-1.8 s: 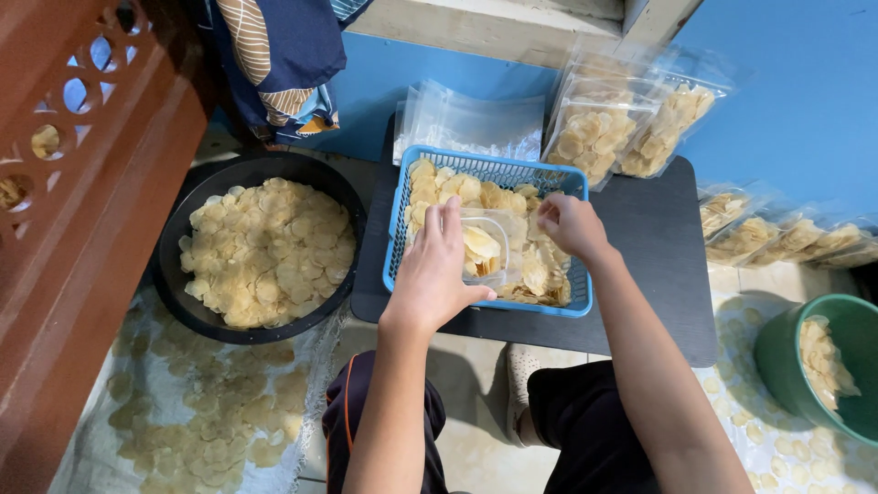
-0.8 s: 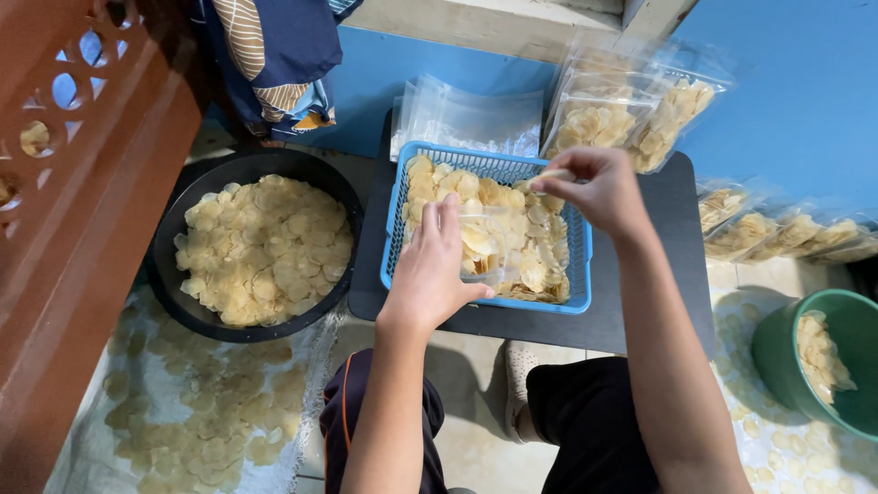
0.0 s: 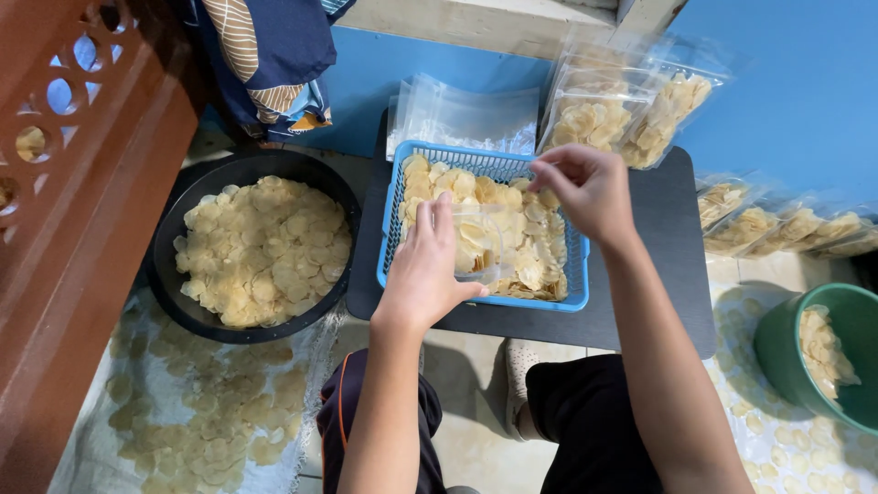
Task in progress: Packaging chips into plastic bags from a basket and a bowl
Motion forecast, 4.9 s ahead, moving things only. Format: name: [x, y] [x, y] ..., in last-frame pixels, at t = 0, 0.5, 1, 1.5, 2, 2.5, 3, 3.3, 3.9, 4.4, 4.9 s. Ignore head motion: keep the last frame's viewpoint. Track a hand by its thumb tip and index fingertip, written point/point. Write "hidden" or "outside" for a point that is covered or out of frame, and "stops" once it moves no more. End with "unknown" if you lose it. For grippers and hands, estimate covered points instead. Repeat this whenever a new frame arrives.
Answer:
pale yellow chips: hidden hidden hidden hidden [524, 254] [545, 178] hidden hidden hidden hidden hidden
right hand: [531, 169]/[529, 166] [523, 272]/[527, 258] [531, 281]/[534, 263] [520, 271]/[520, 256] [515, 267]/[522, 251] [534, 184]/[538, 156] [541, 177]/[538, 167] [536, 246]/[538, 241] [547, 244]/[547, 232] [542, 253]/[532, 238] [553, 249]/[552, 241]

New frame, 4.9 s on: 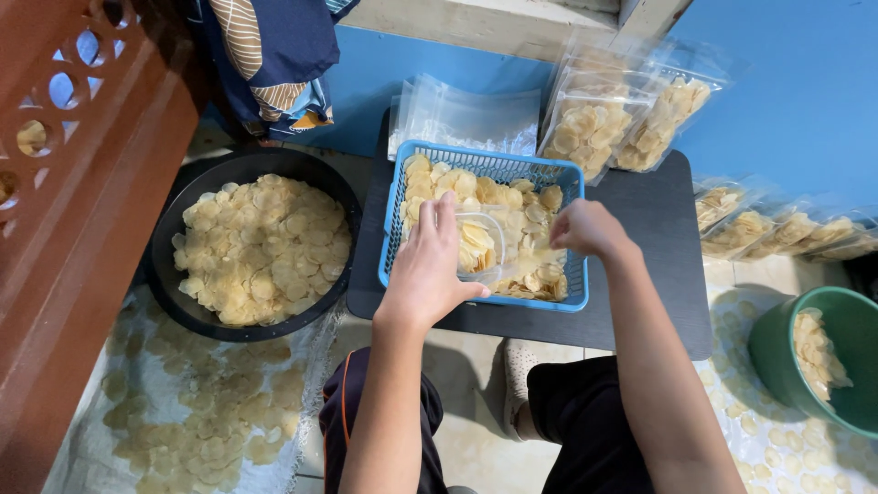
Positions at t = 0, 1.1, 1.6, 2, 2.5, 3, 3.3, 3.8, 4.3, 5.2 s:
pale yellow chips: hidden hidden hidden [528, 255] [548, 191] hidden hidden hidden hidden hidden
pale yellow chips: hidden hidden hidden hidden hidden hidden hidden hidden [536, 232] [476, 224]
right hand: [552, 249]/[551, 242] [528, 246]/[524, 234] [530, 249]/[533, 240] [530, 272]/[527, 252] [531, 207]/[546, 184] [517, 213]/[506, 203] [549, 207]/[544, 198] [514, 244]/[515, 240] [542, 236]/[536, 239] [495, 234]/[483, 230]

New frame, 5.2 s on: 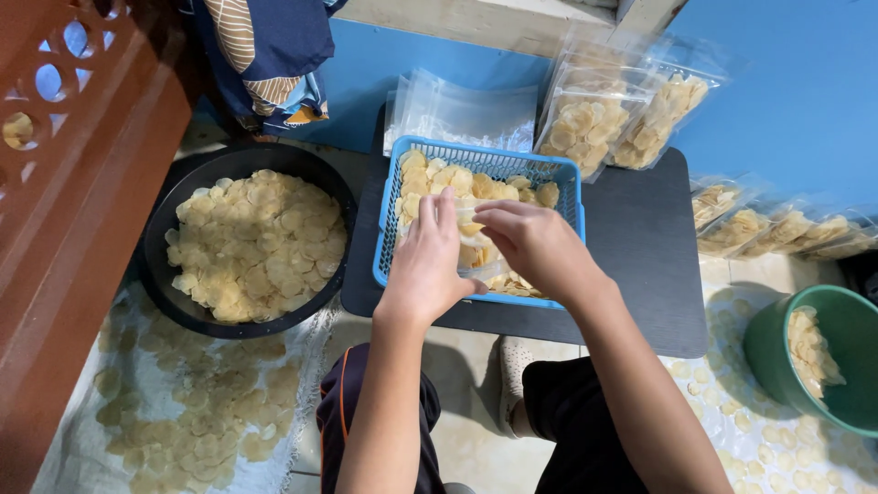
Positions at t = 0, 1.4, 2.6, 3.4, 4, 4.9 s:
left hand: [475, 291]/[449, 194] [469, 277]/[472, 196] [452, 270]/[471, 202] [458, 275]/[466, 200] stops
right hand: [490, 229]/[478, 225] [492, 231]/[495, 235] [494, 247]/[494, 249] [504, 231]/[503, 228] [498, 228]/[500, 239] [521, 256]/[517, 241]

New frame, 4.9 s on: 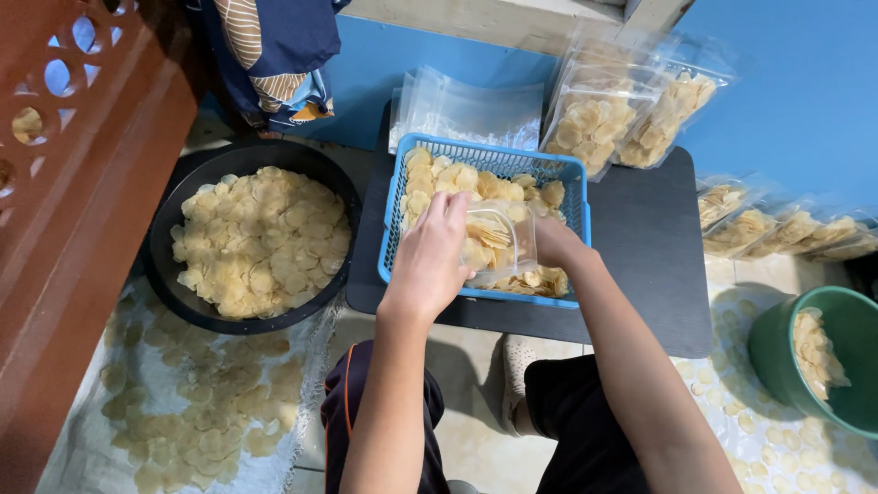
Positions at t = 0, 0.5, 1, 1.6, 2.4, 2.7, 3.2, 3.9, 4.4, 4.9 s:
pale yellow chips: hidden hidden hidden hidden hidden hidden hidden [560, 245] [549, 182] hidden
right hand: [523, 254]/[519, 238] [543, 221]/[541, 210] [523, 219]/[519, 214] [520, 236]/[527, 222] [506, 255]/[500, 244] [556, 188]/[558, 185] [552, 276]/[557, 252] [572, 239]/[567, 238] [556, 190]/[563, 175] [526, 209]/[524, 206]

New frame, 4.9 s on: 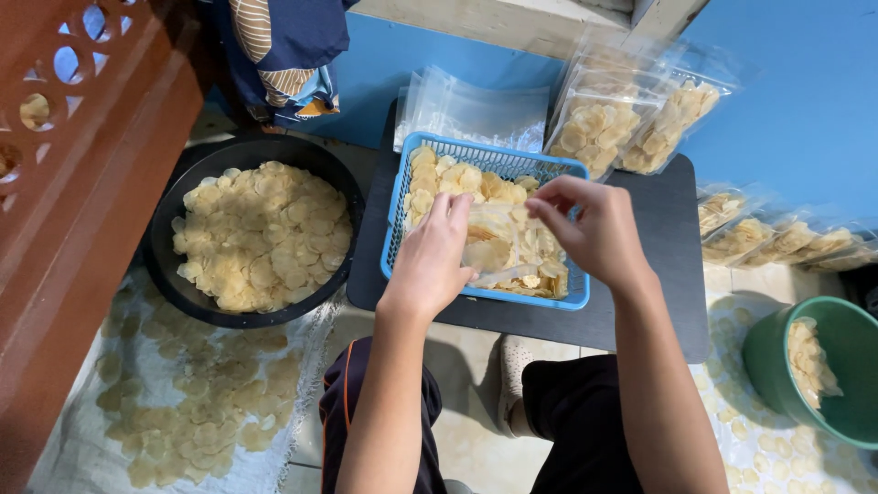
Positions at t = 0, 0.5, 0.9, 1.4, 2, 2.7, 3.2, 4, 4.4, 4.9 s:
pale yellow chips: hidden hidden hidden [526, 223] [544, 199] hidden hidden hidden hidden hidden
right hand: [532, 209]/[530, 206] [540, 235]/[539, 229] [541, 235]/[542, 234] [520, 230]/[523, 229] [550, 194]/[555, 190] [506, 223]/[492, 208] [536, 192]/[529, 184] [527, 209]/[522, 194] [531, 210]/[523, 207] [547, 214]/[545, 207]

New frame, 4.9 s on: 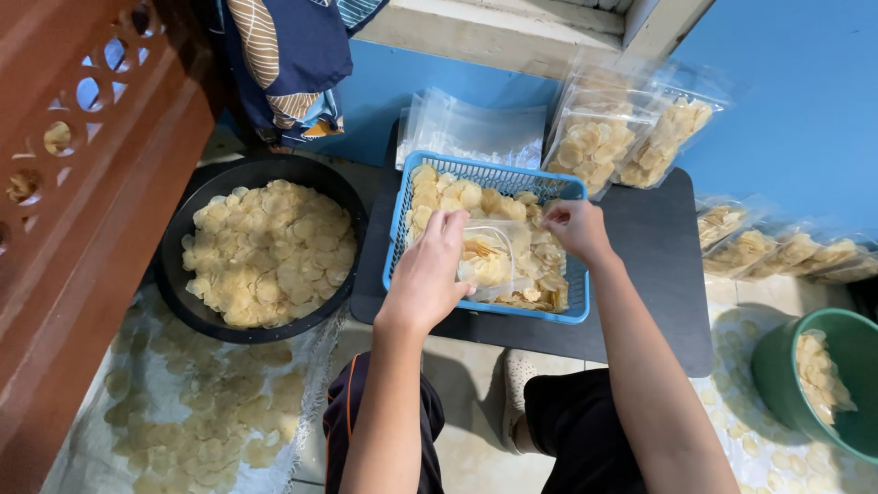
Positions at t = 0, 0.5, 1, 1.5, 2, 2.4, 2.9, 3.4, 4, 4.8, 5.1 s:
pale yellow chips: hidden hidden [531, 191] [482, 254] hidden hidden hidden hidden hidden hidden hidden
pale yellow chips: hidden hidden hidden hidden hidden hidden hidden hidden [552, 261] [489, 235] [486, 248]
right hand: [547, 229]/[545, 222] [516, 230]/[514, 231] [527, 193]/[536, 162] [492, 246]/[487, 252] [542, 213]/[536, 201] [538, 259]/[529, 245] [540, 257]/[542, 251] [553, 278]/[554, 272] [559, 263]/[554, 257] [504, 238]/[505, 244] [500, 244]/[507, 256]

